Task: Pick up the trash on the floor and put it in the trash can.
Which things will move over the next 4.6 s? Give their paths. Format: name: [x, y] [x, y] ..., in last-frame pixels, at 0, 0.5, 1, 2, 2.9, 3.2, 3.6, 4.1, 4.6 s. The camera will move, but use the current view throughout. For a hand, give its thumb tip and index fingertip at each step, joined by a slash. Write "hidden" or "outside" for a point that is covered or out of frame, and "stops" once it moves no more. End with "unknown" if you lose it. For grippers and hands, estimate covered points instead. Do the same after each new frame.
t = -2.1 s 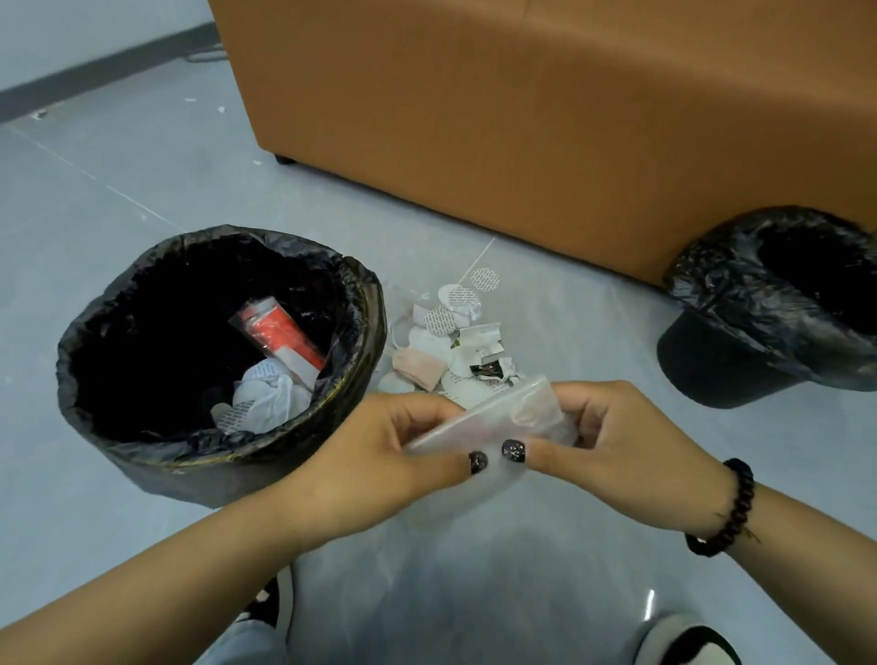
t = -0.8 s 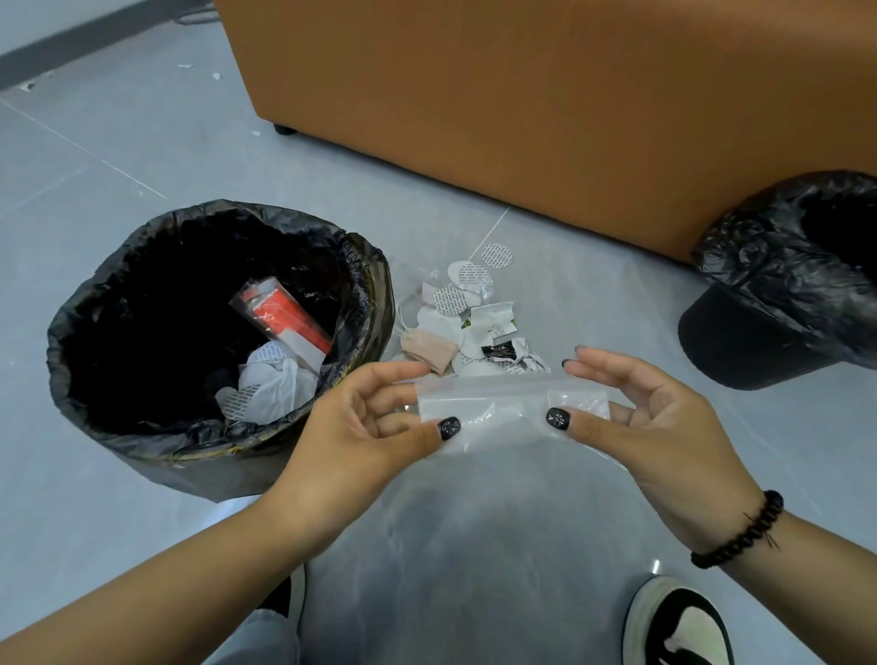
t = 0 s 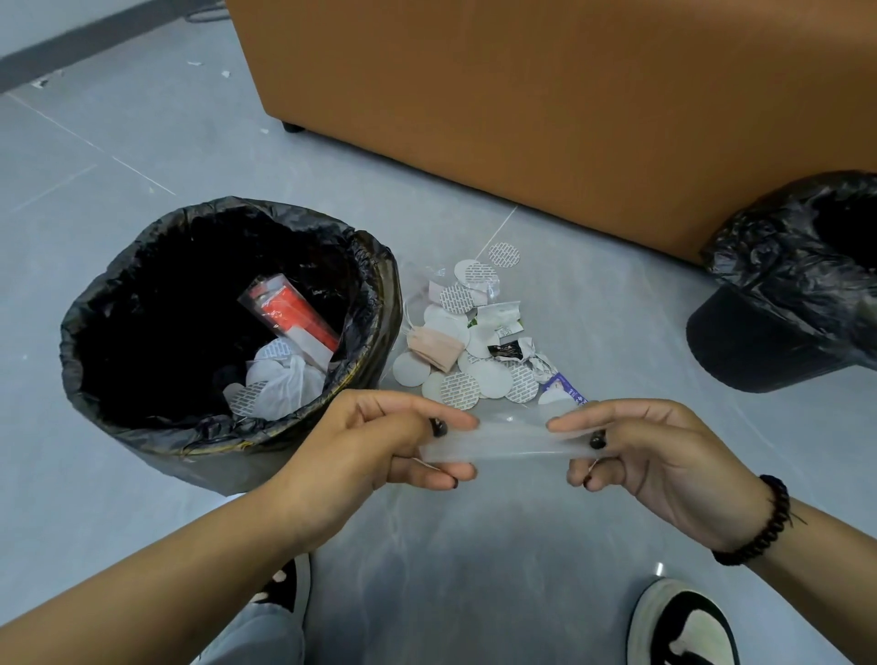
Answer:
translucent plastic bag: [510, 437] [357, 295] [301, 329] [225, 376] stops
white disc with purple wrapper: [560, 394] [560, 394] [560, 394] [555, 405] [513, 463] [517, 476] [502, 469] [424, 473] [464, 399]
left hand: [450, 443]/[476, 430] [311, 294]/[297, 285] [226, 366]/[239, 375] [444, 455]/[471, 446] [419, 444]/[438, 439] [421, 446]/[438, 440] [420, 446]/[435, 432] [405, 457]/[401, 464] [442, 394]/[439, 397]
right hand: [586, 444]/[562, 447] [594, 427]/[558, 376] [566, 453]/[539, 441] [548, 460]/[549, 404] [527, 480]/[516, 436] [534, 490]/[525, 447] [511, 473]/[511, 464] [428, 478]/[417, 466] [472, 449]/[450, 398]

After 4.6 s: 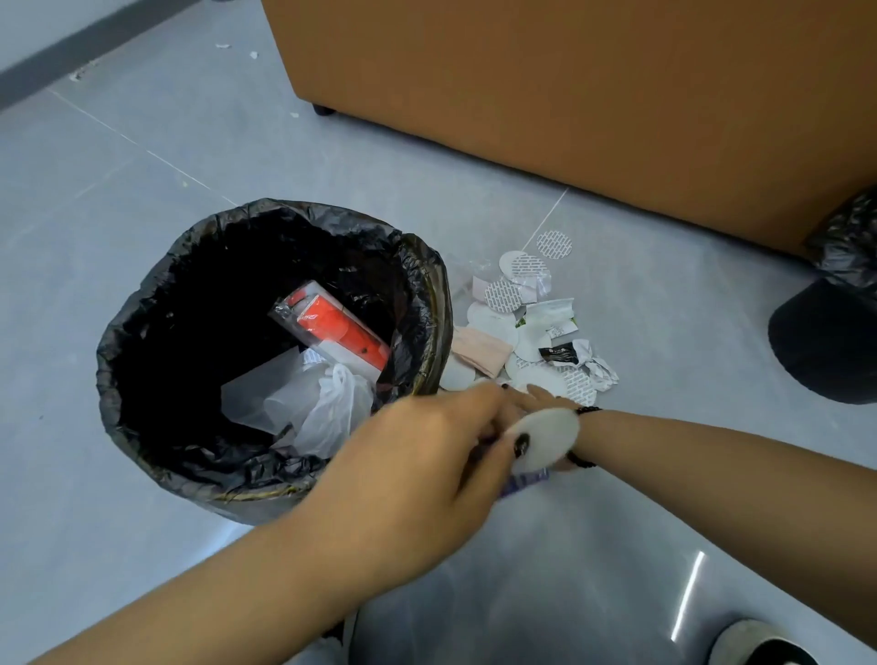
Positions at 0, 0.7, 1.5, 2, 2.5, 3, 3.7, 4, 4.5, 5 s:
gold-patterned trash can with black liner: [274, 357] [274, 357] [278, 282] [284, 299] [285, 300] [284, 303] [284, 306] [285, 305] [286, 306] [283, 295]
round white seal discs: [502, 418] [500, 439] [511, 304] [393, 280] hidden hidden hidden hidden hidden hidden
round white seal discs: hidden hidden [542, 424] [542, 424] [542, 424] [557, 441] [563, 467] [576, 470] [586, 448] [437, 357]
left hand: [515, 441]/[510, 443] [429, 394]/[407, 358] [321, 380]/[330, 358] [339, 388]/[346, 390] [344, 390]/[347, 389] [351, 391]/[353, 385] [351, 394]/[352, 386] [350, 394]/[353, 386] [353, 399]/[353, 389] [404, 407]/[401, 334]
right hand: [522, 462]/[497, 404] [538, 458]/[495, 406] [513, 314]/[515, 310] [394, 281]/[395, 180] [497, 254]/[495, 240] [595, 459]/[555, 419] [593, 463]/[560, 434] [586, 478]/[581, 454] [605, 453]/[594, 434] [448, 389]/[437, 365]

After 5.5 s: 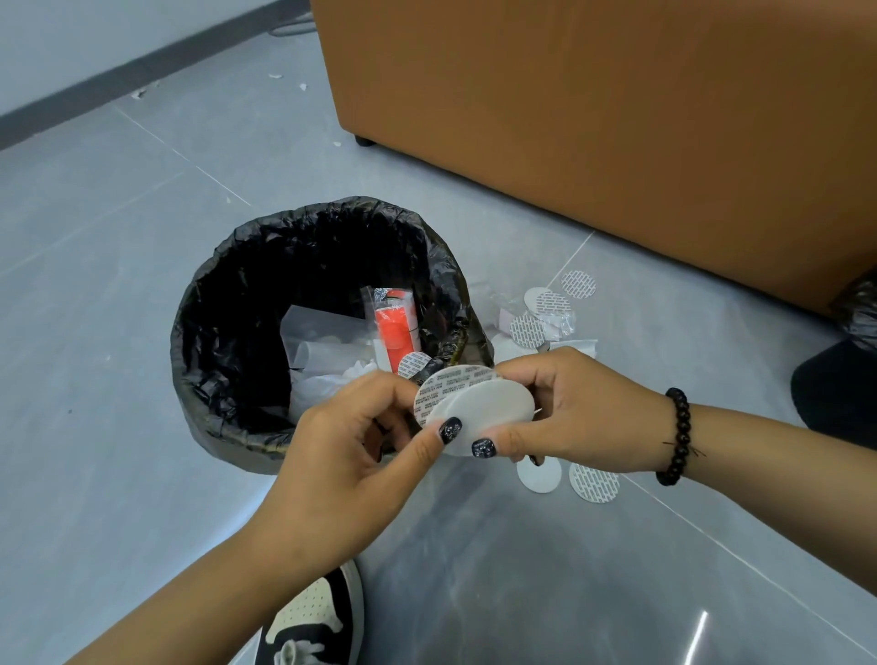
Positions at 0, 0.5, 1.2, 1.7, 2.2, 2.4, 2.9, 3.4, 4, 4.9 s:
printed round seal disc: [595, 481] [590, 478] [600, 503] [549, 497] [570, 517] [581, 517] [590, 514] [593, 521] [597, 532] [600, 522]
plain white seal disc: [539, 473] [539, 473] [539, 473] [532, 465] [568, 458] hidden hidden hidden hidden hidden
white seal disc with printed back: [478, 407] [478, 407] [478, 407] [478, 407] [478, 407] [478, 407] [478, 407] [478, 407] [504, 434] [528, 452]
left hand: [452, 429]/[438, 417] [345, 378]/[338, 351] [483, 488]/[500, 464] [458, 436]/[466, 404] [470, 433]/[498, 400] [454, 459]/[489, 425] [459, 417]/[446, 389] [455, 405]/[461, 391] [477, 444]/[493, 417] [514, 463]/[508, 438]
right hand: [480, 443]/[472, 422] [579, 470]/[573, 450] [595, 500]/[600, 473] [539, 485]/[524, 435] [570, 502]/[566, 490] [576, 500]/[573, 488] [580, 495]/[584, 484] [583, 510]/[584, 498] [587, 523]/[583, 509] [592, 514]/[589, 504]

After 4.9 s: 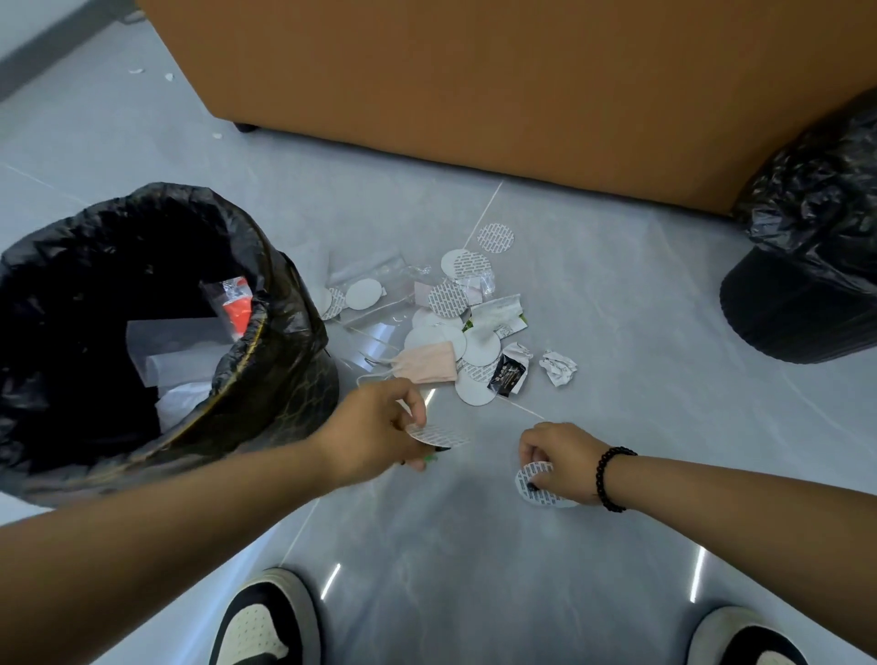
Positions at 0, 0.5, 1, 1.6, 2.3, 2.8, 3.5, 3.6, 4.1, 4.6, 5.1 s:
printed round seal disc: [539, 483] [483, 497] [424, 396] [337, 252] hidden hidden hidden hidden hidden hidden hidden
plain white seal disc: hidden [476, 555] [301, 520] [3, 328] hidden hidden hidden hidden hidden hidden hidden
white seal disc with printed back: [434, 436] [72, 279] hidden hidden hidden hidden hidden hidden hidden hidden hidden
translucent plastic bag: [308, 269] [308, 269] [308, 269] [308, 269] [308, 269] [308, 269] [308, 269] [308, 269] [294, 267] [366, 323] [406, 381]
stack of white seal discs: [329, 302] [329, 302] [329, 302] [329, 302] [329, 302] [329, 302] [329, 302] [329, 302] [318, 298] [374, 370] [416, 437]
clear wrapper with white tabbed disc: [364, 293] [364, 293] [364, 293] [364, 293] [364, 293] [364, 293] [364, 293] [364, 293] [364, 293] [392, 295] [385, 313]
left hand: [427, 448]/[416, 425] [79, 294]/[35, 272] [159, 354]/[173, 335] [135, 332]/[133, 339] [116, 383]/[137, 374] [379, 394]/[395, 367] [320, 366]/[321, 329] [323, 361]/[326, 323] [346, 344]/[331, 312] [389, 427]/[375, 395] [393, 399]/[371, 366]
right hand: [531, 476]/[525, 467] [475, 491]/[469, 483] [413, 387]/[412, 376] [329, 234]/[333, 239] [278, 253]/[278, 246] [458, 317]/[458, 314] [456, 323]/[451, 320] [456, 326]/[450, 324] [482, 335]/[472, 331] [482, 323]/[474, 318] [489, 348]/[478, 341]

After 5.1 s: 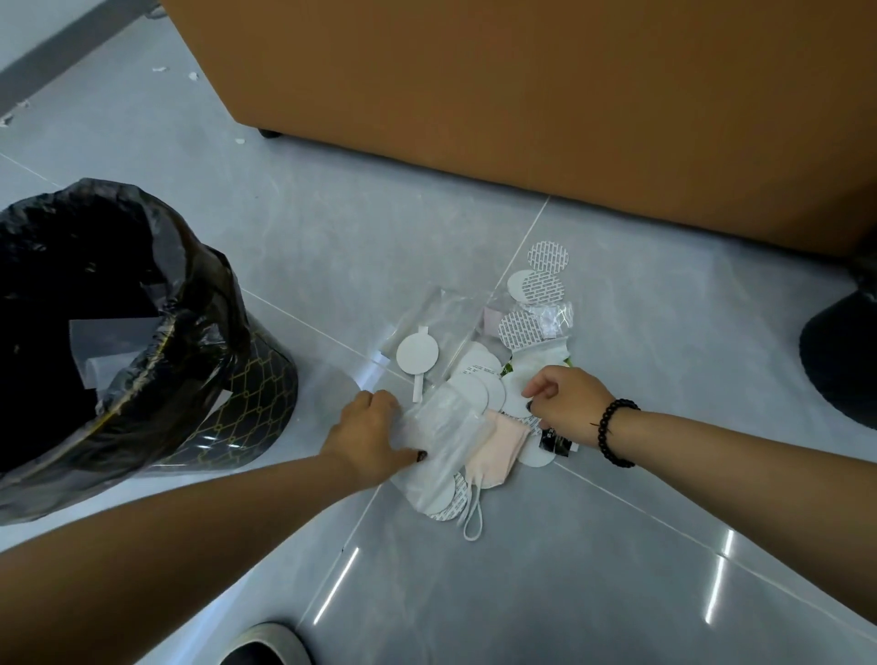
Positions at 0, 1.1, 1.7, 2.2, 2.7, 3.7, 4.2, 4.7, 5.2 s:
translucent plastic bag: [441, 441] outside outside outside outside outside [135, 305] outside hidden
left hand: [423, 452]/[398, 410] [477, 620]/[516, 581] [461, 657]/[474, 576] [509, 629]/[500, 612] outside/[497, 636] outside/[490, 594] [17, 302]/outside outside [127, 376]/[136, 358]
right hand: [534, 403]/[522, 395] outside/[669, 602] outside/[622, 629] outside outside [630, 658]/[630, 650] [658, 622]/[625, 621] [646, 639]/[610, 648] [634, 649]/outside

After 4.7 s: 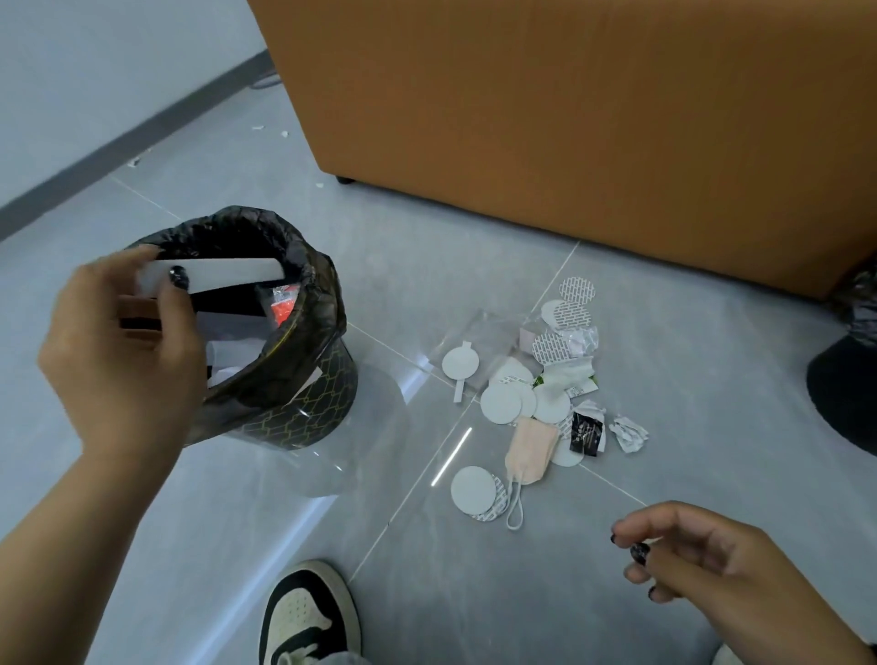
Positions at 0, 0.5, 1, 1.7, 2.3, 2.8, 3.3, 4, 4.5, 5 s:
gold-patterned trash can with black liner: [236, 329] [236, 329] [262, 343] [297, 355] [297, 355] [297, 355] [297, 355] [297, 355] [293, 354] [276, 355]
pink face mask: [532, 450] [532, 450] [525, 454] [545, 464] [507, 495] [486, 500] [502, 470] [308, 345] [316, 368] [324, 392]
stack of white seal discs: [478, 492] [478, 492] [478, 492] [478, 492] [478, 492] [478, 492] [478, 492] [478, 492] [478, 492] [479, 516]
left hand: [158, 261]/[157, 237] [276, 338]/[274, 330] [317, 396]/[325, 378] [436, 474]/[458, 428] [520, 522]/[521, 468] [468, 510]/[499, 481] [491, 499]/[486, 456] [333, 351]/[289, 334] [394, 408]/[383, 382] [370, 440]/[376, 423]
right hand: [649, 562]/[619, 555] [640, 573]/[614, 574] [544, 450]/[522, 430] [556, 463]/[535, 438] [530, 502]/[520, 452] [513, 497]/[484, 447] [533, 464]/[528, 460] [552, 486]/[522, 470] [498, 480]/[491, 457] [492, 522]/[483, 484]

